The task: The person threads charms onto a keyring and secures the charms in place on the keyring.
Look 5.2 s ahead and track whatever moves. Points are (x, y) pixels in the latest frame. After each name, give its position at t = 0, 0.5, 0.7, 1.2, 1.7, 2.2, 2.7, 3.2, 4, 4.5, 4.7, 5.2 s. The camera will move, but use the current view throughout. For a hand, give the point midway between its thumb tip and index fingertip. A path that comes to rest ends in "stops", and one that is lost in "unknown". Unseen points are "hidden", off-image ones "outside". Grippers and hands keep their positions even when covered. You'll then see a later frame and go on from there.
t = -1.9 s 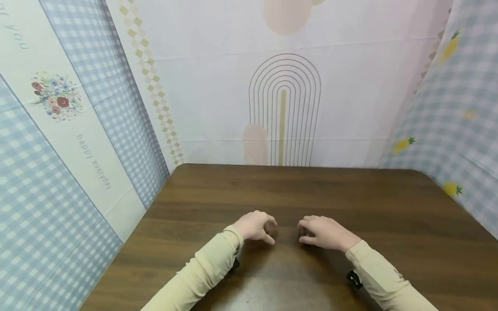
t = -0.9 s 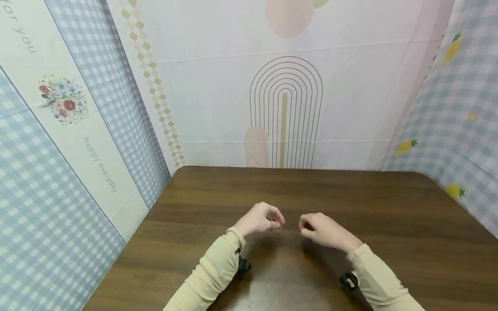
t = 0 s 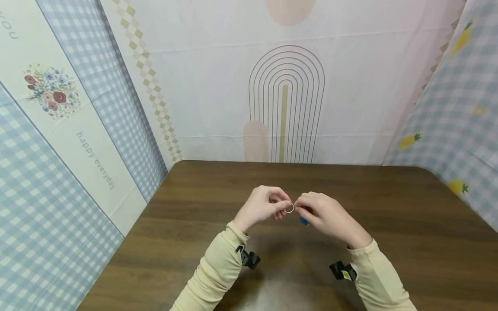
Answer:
metal keyring: (289, 207) (292, 204) (295, 204) (298, 204) (297, 206) (296, 205) (294, 210) (297, 201) (295, 203) (294, 213) stops
small blue charm: (303, 220) (305, 216) (309, 214) (312, 212) (312, 217) (309, 218) (307, 221) (309, 214) (308, 218) (307, 220) stops
right hand: (298, 212) (300, 208) (303, 206) (305, 204) (304, 207) (305, 208) (303, 210) (305, 202) (305, 204) (302, 210) stops

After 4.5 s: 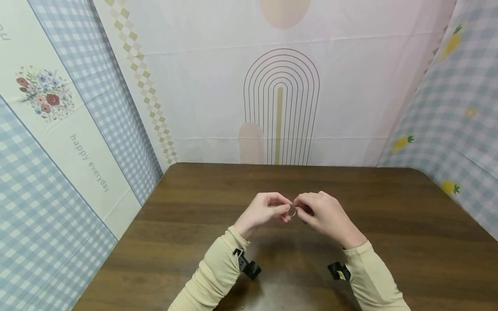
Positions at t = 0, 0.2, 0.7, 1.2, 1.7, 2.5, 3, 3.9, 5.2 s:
metal keyring: (292, 211) (293, 206) (291, 208) (295, 202) (292, 204) (294, 198) (297, 201) (298, 203) (297, 194)
left hand: (294, 207) (295, 205) (293, 205) (296, 202) (293, 201) (296, 195) (301, 197) (300, 198) (298, 193)
right hand: (299, 207) (300, 205) (300, 208) (303, 203) (300, 206) (302, 201) (305, 200) (305, 200) (302, 197)

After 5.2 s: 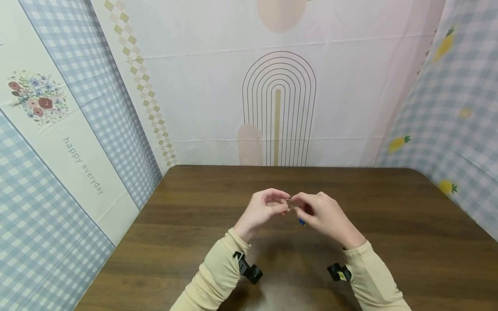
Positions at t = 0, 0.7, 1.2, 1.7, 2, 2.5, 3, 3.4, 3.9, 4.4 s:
metal keyring: (289, 204) (291, 209) (286, 211) (288, 212) (287, 209) (287, 217) (289, 207) (289, 211) (288, 215) (277, 252)
small blue charm: (302, 221) (302, 223) (298, 228) (298, 228) (300, 227) (299, 229) (303, 222) (303, 223) (303, 227) (295, 256)
left hand: (291, 202) (293, 204) (288, 207) (290, 208) (287, 204) (290, 210) (288, 199) (290, 204) (290, 210) (275, 247)
right hand: (295, 207) (296, 210) (291, 213) (294, 215) (293, 211) (295, 215) (295, 207) (297, 210) (295, 216) (286, 251)

